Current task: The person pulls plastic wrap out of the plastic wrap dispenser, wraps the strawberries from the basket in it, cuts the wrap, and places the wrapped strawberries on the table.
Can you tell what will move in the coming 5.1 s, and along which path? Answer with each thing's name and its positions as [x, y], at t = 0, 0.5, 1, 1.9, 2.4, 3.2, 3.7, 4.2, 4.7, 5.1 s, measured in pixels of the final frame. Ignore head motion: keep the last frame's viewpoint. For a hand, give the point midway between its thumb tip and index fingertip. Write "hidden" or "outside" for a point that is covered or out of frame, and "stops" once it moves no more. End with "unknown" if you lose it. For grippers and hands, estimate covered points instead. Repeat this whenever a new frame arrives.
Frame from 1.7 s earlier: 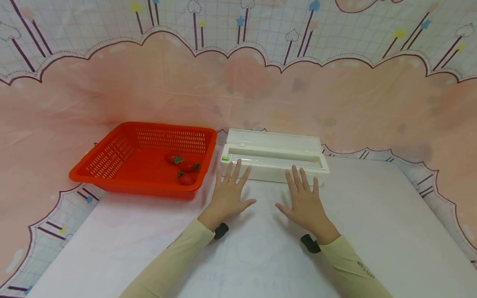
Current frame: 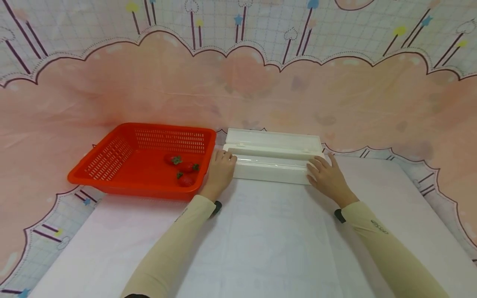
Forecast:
clear plastic wrap: [273, 161] [273, 161] [275, 158] [277, 150] [278, 148] [279, 143] [280, 139] stops
left hand: [229, 160] [226, 158] [227, 150] [226, 138] [227, 135] [227, 122] [226, 113] [227, 109] [226, 104] [225, 108]
right hand: [304, 169] [312, 168] [316, 159] [320, 144] [323, 138] [330, 127] [331, 118] [334, 113] [337, 108] [339, 110]

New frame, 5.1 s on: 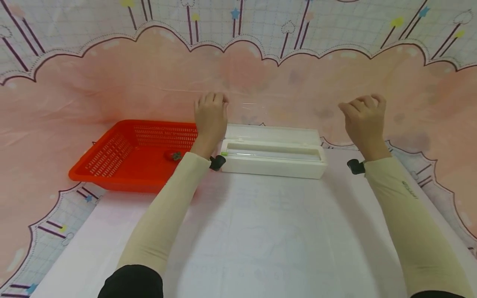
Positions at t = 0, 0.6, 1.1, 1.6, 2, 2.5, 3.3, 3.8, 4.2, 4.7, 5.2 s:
clear plastic wrap: [279, 131] [278, 172] [274, 185] [273, 190] [271, 191] stops
left hand: [223, 104] [218, 188] [220, 211] [218, 214] [211, 219] [210, 196] [182, 138] [176, 149] [179, 155] [186, 161] [190, 162]
right hand: [337, 104] [335, 184] [319, 217] [317, 223] [317, 225] [316, 225] [312, 225] [314, 224] [314, 225] stops

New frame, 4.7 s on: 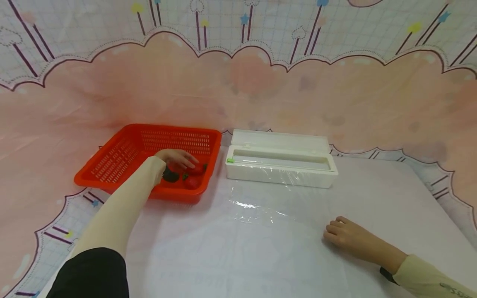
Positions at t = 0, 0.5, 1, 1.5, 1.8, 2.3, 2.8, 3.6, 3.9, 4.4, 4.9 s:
red strawberry: [196, 169] [196, 169] [195, 166] [198, 164] [201, 163] [200, 161] [191, 144] [206, 141] [223, 150] [251, 168] [273, 192]
left hand: [192, 166] [195, 167] [193, 165] [196, 164] [200, 167] [197, 162] [189, 145] [200, 141] [218, 150] [248, 168] [269, 192]

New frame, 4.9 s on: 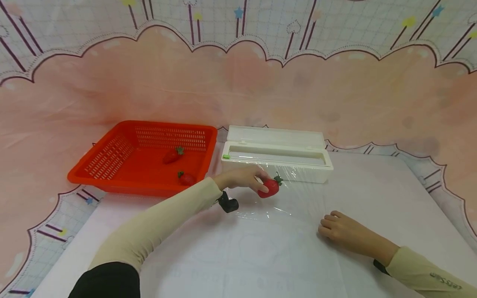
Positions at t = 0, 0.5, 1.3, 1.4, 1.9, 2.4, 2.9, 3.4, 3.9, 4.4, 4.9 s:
red strawberry: [268, 188] [275, 202] [278, 208] stops
left hand: [265, 188] [271, 201] [274, 206] [274, 206] [268, 201] [230, 211] [224, 215] [222, 212] [222, 201] [223, 200] [225, 198]
right hand: [318, 233] [319, 232] [318, 232] [319, 232] [319, 233] [321, 232] [322, 229] [322, 224] [319, 216] [315, 208] [320, 206]

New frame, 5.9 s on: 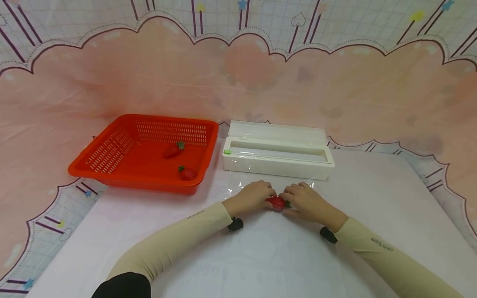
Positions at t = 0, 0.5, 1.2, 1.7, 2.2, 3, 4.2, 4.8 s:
clear plastic wrap: [277, 185] [278, 183] [278, 181] [277, 176] [276, 176] [279, 175] stops
red strawberry: [277, 203] [278, 201] [278, 196] [276, 192] [276, 190] [280, 188] [279, 179] [280, 180]
left hand: [270, 203] [269, 194] [270, 196] [269, 190] [265, 182] [272, 187] [268, 180] [270, 179]
right hand: [276, 205] [278, 202] [280, 192] [274, 194] [275, 191] [277, 189] [289, 179] [285, 180]

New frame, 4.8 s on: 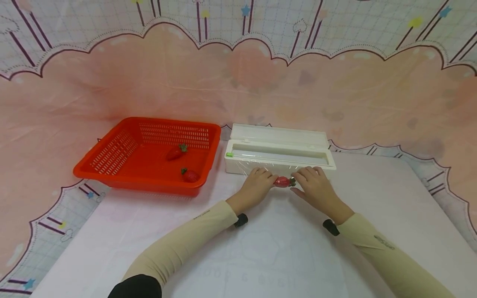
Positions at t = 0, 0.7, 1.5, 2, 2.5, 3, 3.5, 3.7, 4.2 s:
left hand: [272, 182] [273, 181] [275, 176] [270, 172] [268, 171] [266, 175] [267, 177] stops
right hand: [287, 182] [285, 184] [282, 178] [282, 175] [281, 176] [279, 176] [279, 182] stops

